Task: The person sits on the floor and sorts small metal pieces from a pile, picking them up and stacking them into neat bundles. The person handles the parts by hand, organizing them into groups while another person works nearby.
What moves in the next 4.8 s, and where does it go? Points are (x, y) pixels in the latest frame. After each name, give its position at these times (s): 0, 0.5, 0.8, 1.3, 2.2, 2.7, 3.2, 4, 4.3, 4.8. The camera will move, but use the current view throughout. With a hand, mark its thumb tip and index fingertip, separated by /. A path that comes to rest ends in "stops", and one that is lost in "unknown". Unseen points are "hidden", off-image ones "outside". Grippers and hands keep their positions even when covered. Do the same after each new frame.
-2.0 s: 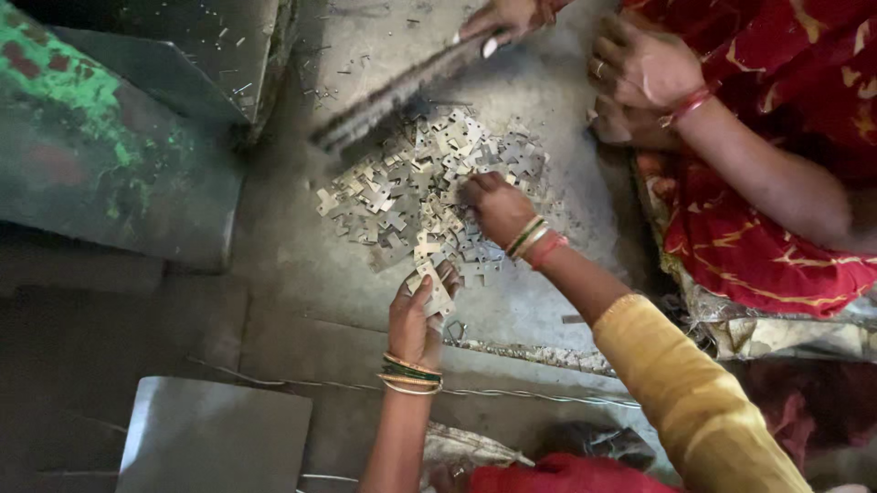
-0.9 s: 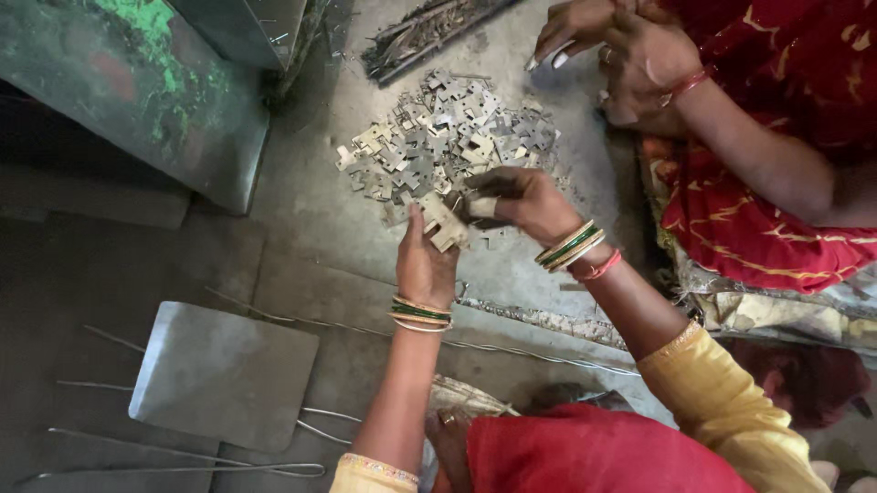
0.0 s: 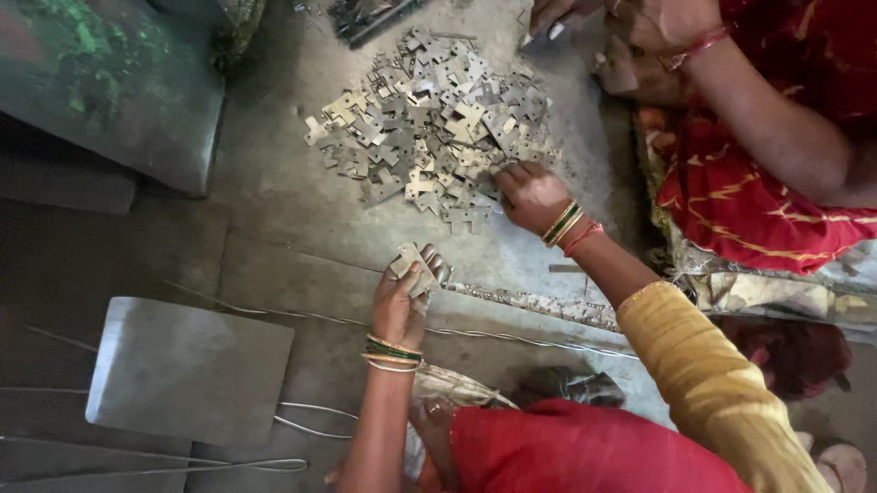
stack of notched metal plates: (414, 270) (419, 268) (417, 269) (413, 273) (405, 272) (400, 268) (393, 266) (392, 269) (390, 277) (392, 277)
notched metal plate: hidden (487, 190) (460, 221) hidden hidden hidden hidden hidden hidden hidden
left hand: (416, 264)/(418, 251) (421, 266)/(421, 248) (421, 262)/(421, 248) (425, 274)/(417, 255) (370, 262)/(411, 250) (360, 252)/(412, 243) (396, 267)/(393, 238) (381, 261)/(390, 243) (398, 275)/(394, 253) (399, 278)/(394, 257)
right hand: (504, 193)/(495, 175) (511, 208)/(503, 189) (484, 239)/(475, 219) (488, 183)/(464, 170) (494, 185)/(471, 174) (476, 231)/(467, 220) (470, 237)/(469, 218) (472, 236)/(472, 219) (501, 201)/(490, 182) (510, 173)/(504, 154)

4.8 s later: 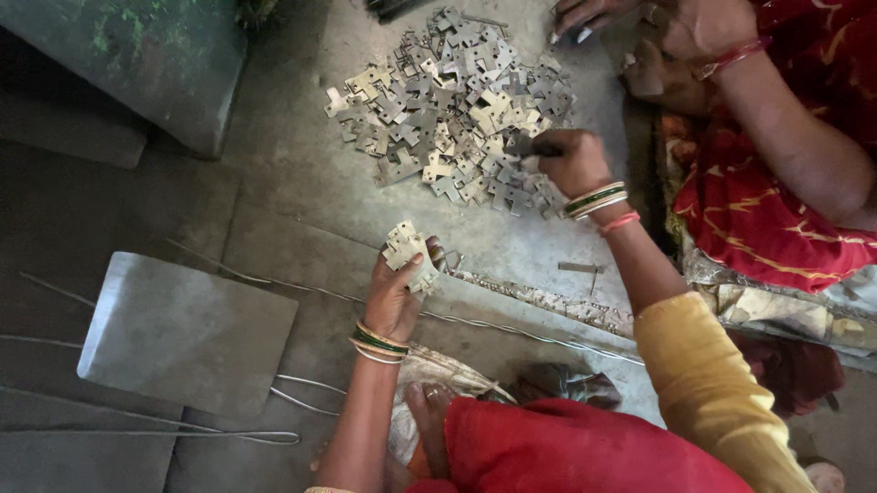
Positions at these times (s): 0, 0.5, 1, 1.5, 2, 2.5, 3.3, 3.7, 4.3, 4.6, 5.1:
notched metal plate: (521, 147) (461, 215) hidden hidden hidden hidden hidden hidden hidden hidden hidden
notched metal plate: hidden hidden (554, 199) (467, 220) hidden hidden hidden hidden hidden hidden hidden
notched metal plate: hidden hidden hidden hidden hidden hidden hidden (492, 177) (427, 246) hidden hidden
left hand: (419, 257)/(414, 236) (411, 239)/(420, 224) (433, 254)/(419, 229) (440, 260)/(417, 229) (375, 233)/(428, 226) (367, 236)/(418, 234) (373, 226)/(426, 233) (357, 226)/(413, 221) (391, 228)/(426, 227) (401, 239)/(414, 232) (393, 226)/(420, 221)
right hand: (536, 162)/(532, 142) (502, 205)/(491, 182) (560, 205)/(562, 185) (478, 232)/(473, 213) (465, 247)/(460, 224) (523, 209)/(521, 184) (486, 190)/(489, 160) (506, 180)/(504, 165) (456, 249)/(451, 231) (532, 157)/(524, 132) (529, 176)/(516, 156)

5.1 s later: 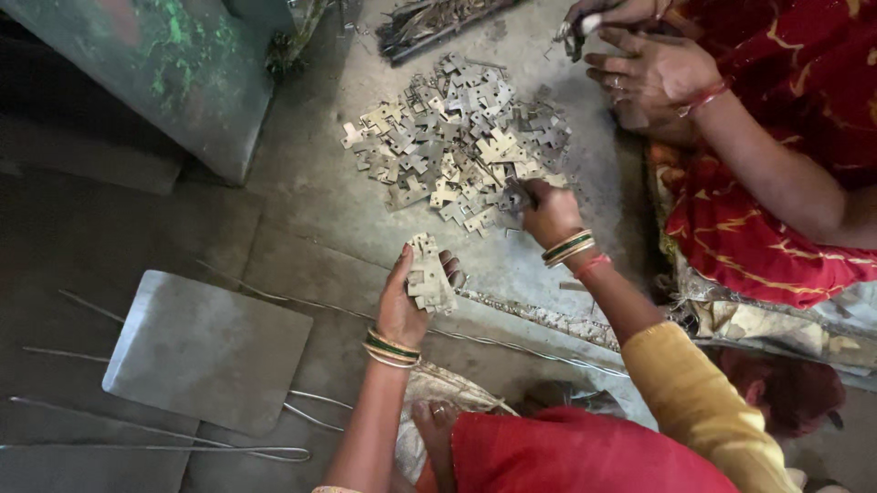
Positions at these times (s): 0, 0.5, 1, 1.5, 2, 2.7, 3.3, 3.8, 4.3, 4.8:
stack of notched metal plates: (429, 274) (432, 277) (426, 285) (431, 287) (425, 293) (432, 288) (424, 291) (419, 290) (434, 284) (418, 286)
notched metal plate: (514, 196) (462, 239) hidden hidden hidden hidden hidden hidden hidden hidden
notched metal plate: hidden hidden (567, 171) (525, 228) hidden hidden hidden hidden hidden hidden
notched metal plate: hidden hidden hidden (550, 191) (550, 191) (501, 238) hidden hidden hidden hidden
left hand: (405, 250)/(429, 245) (409, 253)/(434, 248) (396, 252)/(430, 258) (405, 257)/(433, 257) (404, 260)/(432, 266) (422, 278)/(426, 262) (427, 279)/(423, 262) (419, 274)/(419, 258) (412, 258)/(433, 249) (413, 266)/(419, 252)
right hand: (530, 206)/(518, 188) (477, 246)/(472, 225) (582, 207)/(567, 179) (538, 245)/(530, 234) (501, 222)/(490, 209) (519, 249)/(511, 234) (513, 183)/(502, 166) (523, 202)/(520, 191) (520, 213)/(516, 203) (514, 222)/(511, 216)

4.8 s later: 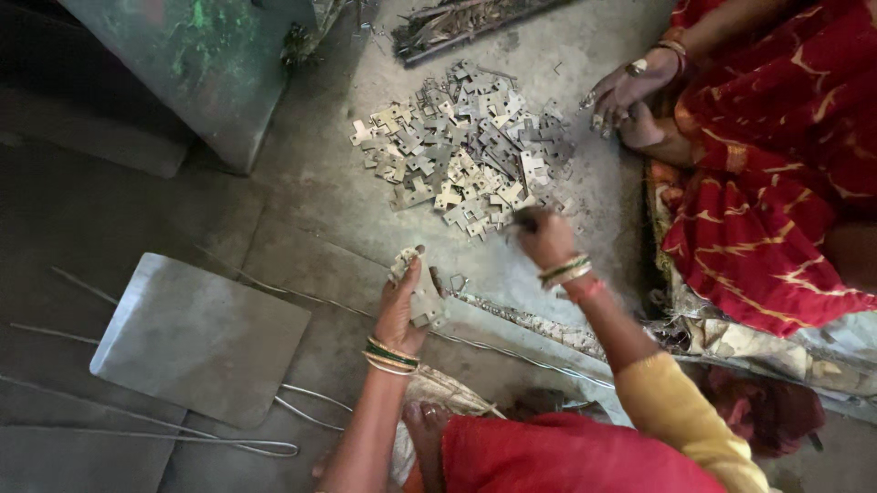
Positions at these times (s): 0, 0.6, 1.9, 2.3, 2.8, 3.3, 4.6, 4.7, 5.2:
left hand: (415, 266)/(421, 252) (403, 267)/(421, 260) (431, 275)/(430, 260) (420, 276)/(424, 269) (400, 267)/(429, 263) (401, 271)/(426, 259) (386, 272)/(417, 272) (385, 274)/(415, 271) (400, 275)/(423, 267)
right hand: (516, 227)/(512, 221) (546, 204)/(549, 177) (537, 218)/(527, 213) (534, 198)/(540, 176) (535, 188)/(550, 180) (539, 199)/(533, 189) (537, 223)/(550, 202) (539, 225)/(548, 203) (542, 218)/(541, 205)

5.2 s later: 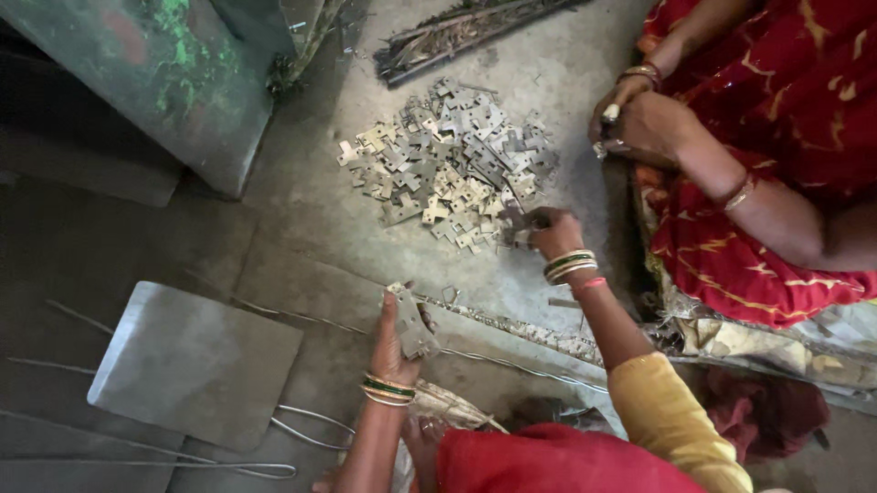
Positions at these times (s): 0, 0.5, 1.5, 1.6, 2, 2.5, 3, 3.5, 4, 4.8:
stack of notched metal plates: (411, 320) (415, 318) (421, 316) (421, 315) (401, 315) (401, 321) (410, 324) (382, 339) (377, 349) (375, 357)
notched metal plate: (517, 225) (468, 258) hidden hidden hidden hidden hidden hidden hidden hidden
notched metal plate: hidden hidden hidden hidden hidden (554, 227) (453, 282) hidden hidden hidden
left hand: (387, 297)/(411, 286) (425, 306)/(418, 287) (427, 313)/(417, 289) (423, 314)/(411, 291) (393, 305)/(396, 291) (391, 305)/(395, 287) (383, 307)/(409, 291) (373, 323)/(385, 318) (365, 334)/(378, 314) (365, 341)/(376, 321)
right hand: (529, 229)/(527, 216) (484, 271)/(479, 259) (570, 237)/(579, 227) (568, 235)/(574, 228) (575, 232)/(581, 220) (567, 235)/(568, 223) (480, 295)/(466, 276) (470, 291)/(457, 273) (466, 324)/(453, 312) (459, 302)/(441, 293)

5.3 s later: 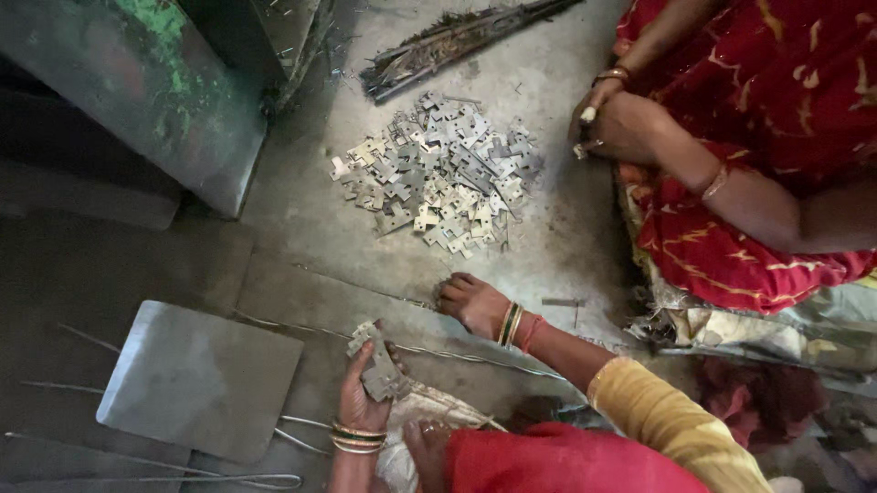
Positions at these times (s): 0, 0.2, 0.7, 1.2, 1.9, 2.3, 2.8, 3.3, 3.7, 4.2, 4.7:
stack of notched metal plates: (377, 362) (380, 361) (378, 365) (330, 371) (337, 403) (334, 413) (329, 425) (339, 427) (359, 392) (397, 330) (423, 318)
left hand: (369, 346)/(379, 326) (372, 347)/(382, 329) (368, 355)/(379, 343) (339, 343)/(344, 338) (329, 386)/(334, 379) (327, 395)/(333, 386) (317, 409)/(329, 391) (329, 410)/(339, 402) (352, 377)/(357, 360) (396, 312)/(403, 302) (415, 296)/(427, 279)
right hand: (457, 321)/(441, 309) (465, 315)/(454, 302) (455, 316)/(453, 303) (473, 324)/(467, 308) (488, 286)/(485, 272) (467, 289)/(459, 278) (533, 279)/(532, 274) (565, 265)/(567, 252) (498, 243)/(496, 233) (528, 223)/(529, 215) (527, 239)/(529, 233)

